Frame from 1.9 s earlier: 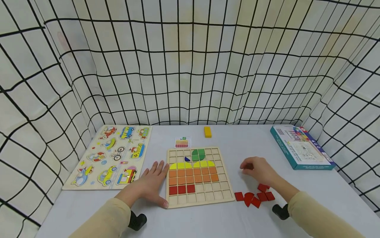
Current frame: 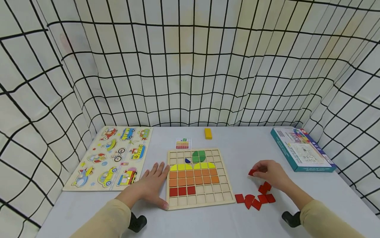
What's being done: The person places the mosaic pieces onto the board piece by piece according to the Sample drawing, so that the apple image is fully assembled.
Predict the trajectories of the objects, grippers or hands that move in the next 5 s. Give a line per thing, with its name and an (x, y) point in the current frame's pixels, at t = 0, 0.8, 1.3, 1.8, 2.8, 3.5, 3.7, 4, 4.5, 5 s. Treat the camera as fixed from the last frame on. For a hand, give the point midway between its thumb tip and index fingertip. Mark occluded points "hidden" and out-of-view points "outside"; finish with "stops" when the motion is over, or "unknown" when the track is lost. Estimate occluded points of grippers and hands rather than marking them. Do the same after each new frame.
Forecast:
red square tile: (252, 173) (201, 189) stops
red square tile: (267, 186) (267, 186) (267, 186) (267, 185) (267, 183) (234, 177) (219, 182) (209, 188) stops
right hand: (244, 173) (192, 186) (192, 187) (223, 176) (260, 183) (227, 176) (213, 180) (202, 184) (200, 187) (216, 181)

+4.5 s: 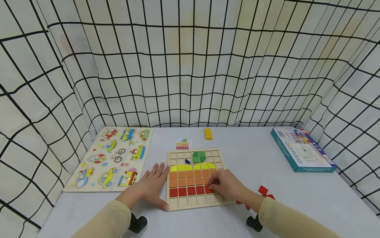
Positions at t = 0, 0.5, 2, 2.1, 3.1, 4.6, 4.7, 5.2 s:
red square tile: (263, 190) hidden (247, 179) (241, 180) (217, 188) stops
red square tile: (271, 197) (271, 197) (271, 197) (271, 197) (271, 197) (270, 194) (264, 188) (229, 186)
right hand: (200, 187) (216, 181) (238, 180) (233, 180) (208, 186) (259, 192) (254, 188) (222, 183)

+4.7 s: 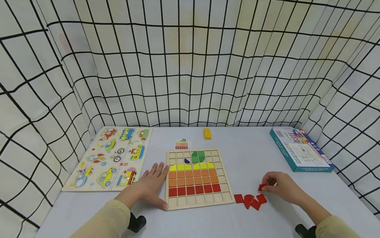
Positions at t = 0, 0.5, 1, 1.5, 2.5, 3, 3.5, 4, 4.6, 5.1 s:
red square tile: (262, 188) (228, 185) (247, 185) stops
red quarter-circle tile: (247, 204) (247, 204) (247, 204) (247, 204) (247, 199) (246, 197) (245, 191) (238, 186) (217, 182) (204, 179)
right hand: (253, 187) (222, 183) (240, 181) (239, 196) (237, 199) (238, 200) (235, 187) (226, 184) (205, 182) (195, 177)

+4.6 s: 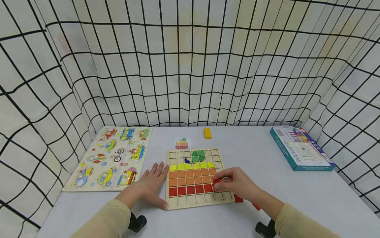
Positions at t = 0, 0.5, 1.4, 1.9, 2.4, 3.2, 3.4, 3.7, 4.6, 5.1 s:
red quarter-circle tile: (217, 182) (204, 179) (176, 199) stops
red square tile: (238, 199) (238, 199) (238, 199) (238, 199) (238, 199) (238, 199) (238, 199) (238, 199) (228, 191) (186, 198)
right hand: (205, 181) (195, 177) (169, 195) (167, 197) (167, 202) (225, 178) (236, 179) (237, 184) (220, 190) (182, 194)

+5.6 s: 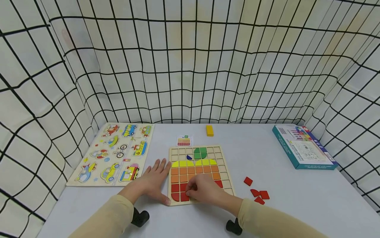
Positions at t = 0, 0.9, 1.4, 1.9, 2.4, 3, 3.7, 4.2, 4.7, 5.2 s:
red square tile: (248, 181) (248, 181) (248, 180) (242, 175) (202, 190) (194, 196) stops
right hand: (179, 193) (225, 177) (241, 181) (234, 175) (196, 187) (187, 193) (199, 186) (240, 180) (256, 193) (256, 188)

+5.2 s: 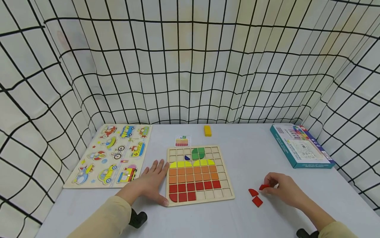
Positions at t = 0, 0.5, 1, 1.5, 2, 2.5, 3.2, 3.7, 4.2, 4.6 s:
red square tile: (264, 188) (226, 182) (201, 194) stops
red square tile: (257, 202) (257, 202) (257, 202) (257, 202) (257, 202) (257, 202) (259, 202) (226, 192) (210, 194) (210, 194)
right hand: (254, 188) (219, 181) (194, 192) (193, 194) (211, 186) (245, 197) (249, 201) (220, 190) (202, 191) (202, 192)

